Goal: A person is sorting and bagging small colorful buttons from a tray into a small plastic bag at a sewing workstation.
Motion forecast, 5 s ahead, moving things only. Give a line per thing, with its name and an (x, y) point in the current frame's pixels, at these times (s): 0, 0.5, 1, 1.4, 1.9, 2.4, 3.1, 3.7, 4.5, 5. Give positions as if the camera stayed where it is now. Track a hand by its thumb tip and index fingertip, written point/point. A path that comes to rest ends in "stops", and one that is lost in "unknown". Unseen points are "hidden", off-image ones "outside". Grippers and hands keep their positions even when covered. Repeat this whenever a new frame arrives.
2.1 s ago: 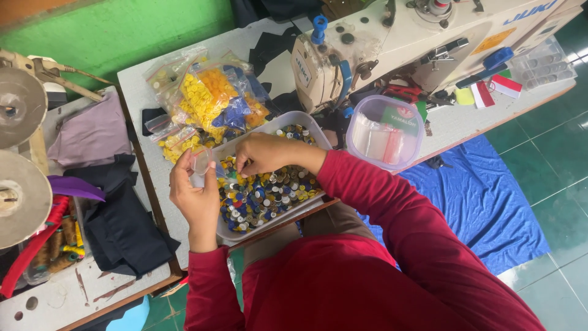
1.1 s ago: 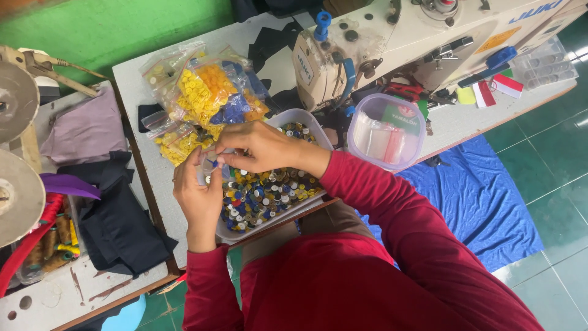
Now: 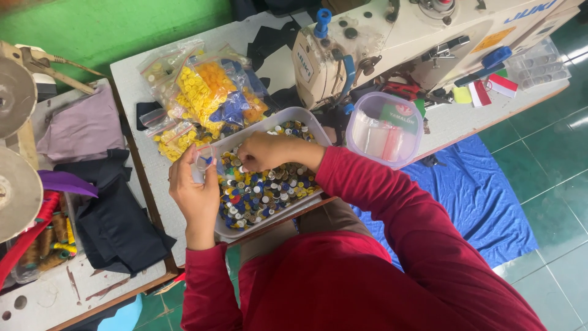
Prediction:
small blue button: hidden hidden (245, 159) (217, 163) hidden hidden hidden hidden hidden hidden
left hand: (211, 158)/(195, 146) (212, 158)/(195, 146) (215, 158)/(198, 145) (220, 159)/(206, 147) (231, 164)/(216, 145) (217, 160)/(196, 145) stops
right hand: (242, 170)/(249, 167) (258, 178)/(256, 179) (243, 166)/(242, 164) (221, 162)/(213, 161) (223, 168)/(221, 167) (242, 187)/(238, 185) (255, 173)/(246, 171) (261, 192)/(260, 186) (249, 192)/(241, 191) (241, 192)/(237, 192)

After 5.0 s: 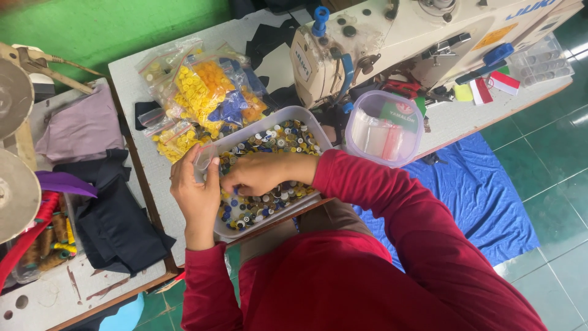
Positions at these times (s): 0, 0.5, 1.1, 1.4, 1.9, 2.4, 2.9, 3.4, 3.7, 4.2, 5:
small blue button: (235, 190) (234, 170) (213, 157) hidden hidden hidden hidden hidden hidden hidden hidden
left hand: (215, 158)/(197, 144) (216, 159)/(201, 145) (220, 158)/(205, 147) (206, 157)/(188, 145) (206, 156)/(187, 145) (211, 155)/(193, 144) (217, 157)/(200, 145) (214, 158)/(193, 145) (214, 159)/(194, 146) (219, 159)/(198, 146) (204, 158)/(183, 148)
right hand: (240, 192)/(236, 193) (237, 172)/(228, 171) (215, 156)/(211, 152) (234, 201)/(239, 199) (233, 208)/(230, 209) (221, 204)/(226, 202) (209, 165)/(214, 164) (239, 204)/(240, 210) (238, 209)/(240, 211) (216, 138)/(212, 140) (233, 182)/(232, 184)

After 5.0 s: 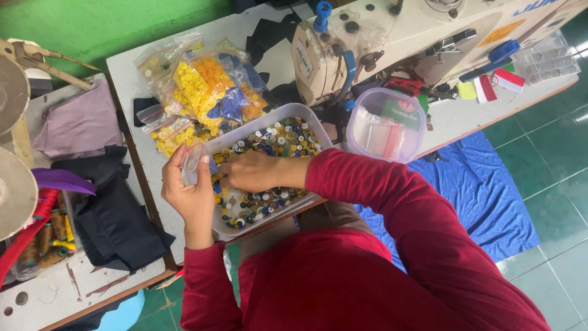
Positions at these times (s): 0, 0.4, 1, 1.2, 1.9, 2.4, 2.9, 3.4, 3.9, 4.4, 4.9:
small clear plastic zip bag: (196, 162) (195, 162) (195, 161) (194, 161) (196, 160) (195, 161) (195, 160) (196, 159) (197, 161) (209, 163) (198, 160)
small blue button: hidden hidden hidden hidden hidden hidden hidden hidden (236, 182) (215, 159) hidden
left hand: (203, 155)/(183, 145) (203, 155)/(182, 145) (203, 155)/(183, 145) (203, 155)/(182, 145) (204, 155)/(184, 144) (204, 155)/(184, 145) (204, 154)/(184, 145) (205, 154)/(185, 144) (207, 155)/(188, 144) (225, 160)/(209, 147) (207, 156)/(187, 144)
right hand: (233, 180)/(232, 182) (229, 183)/(229, 181) (242, 193)/(243, 195) (238, 190)/(239, 188) (237, 196)/(238, 195) (237, 188)/(234, 194) (239, 187)/(235, 191) (240, 186)/(237, 188) (236, 193)/(235, 192) (212, 157)/(196, 158) (243, 164)/(239, 169)

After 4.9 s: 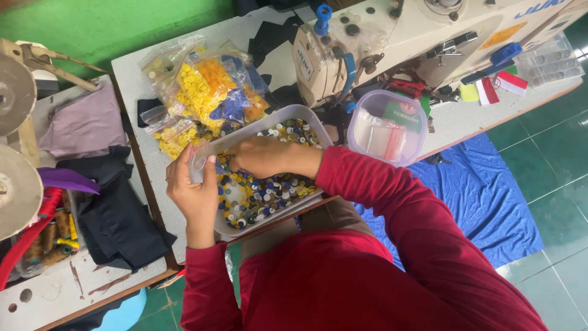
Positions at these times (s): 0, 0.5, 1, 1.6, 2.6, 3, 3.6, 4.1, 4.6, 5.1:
small blue button: hidden hidden hidden hidden hidden hidden hidden hidden (224, 168) (211, 154)
left hand: (210, 156)/(190, 145) (211, 156)/(191, 145) (211, 155)/(191, 144) (213, 156)/(192, 145) (202, 156)/(182, 148) (203, 156)/(183, 148) (201, 155)/(182, 148) (202, 156)/(183, 148) (211, 156)/(190, 145) (225, 159)/(205, 147)
right hand: (246, 164)/(242, 170) (248, 161)/(246, 161) (246, 167)/(244, 167) (241, 169)/(242, 170) (232, 186)/(232, 185) (233, 195)/(231, 193) (226, 201)/(226, 204) (226, 208)/(228, 209) (227, 167)/(228, 172) (213, 152)/(208, 152)

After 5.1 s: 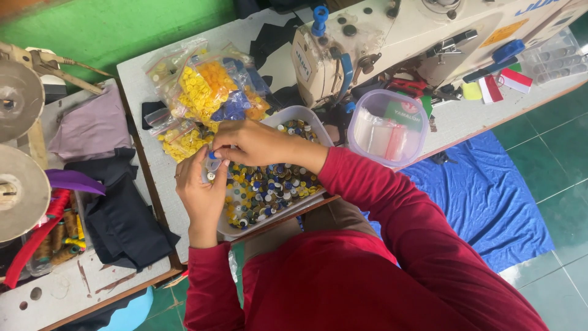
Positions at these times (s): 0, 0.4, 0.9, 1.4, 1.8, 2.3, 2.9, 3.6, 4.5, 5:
left hand: (226, 159)/(206, 148) (213, 158)/(193, 148) (212, 158)/(192, 148) (213, 157)/(192, 147) (214, 157)/(193, 146) (214, 157)/(193, 146) (222, 158)/(209, 149) (215, 158)/(198, 146) stops
right hand: (214, 153)/(209, 153) (243, 148)/(242, 150) (251, 156)/(241, 164) (257, 180)/(254, 180) (248, 178)/(250, 178) (252, 178)/(251, 180) (213, 159)/(214, 159) (225, 162)/(223, 162) (248, 188)/(242, 195) (247, 198)/(243, 198)

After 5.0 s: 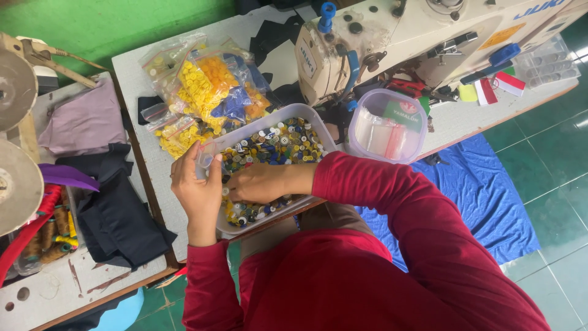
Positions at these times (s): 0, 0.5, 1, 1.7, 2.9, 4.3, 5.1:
small clear plastic zip bag: (207, 159) (209, 161) (210, 160) (204, 159) (205, 159) (190, 164) (189, 165)
left hand: (218, 154)/(197, 141) (218, 157)/(205, 144) (218, 158)/(207, 145) (214, 154)/(196, 143) (216, 154)/(197, 142) (202, 159)/(181, 147) (198, 158)/(178, 148)
right hand: (245, 197)/(241, 197) (215, 157)/(212, 157) (215, 153)/(212, 155) (244, 177)/(237, 173) (246, 180)/(242, 180) (233, 165)/(234, 166) (233, 169)/(232, 169)

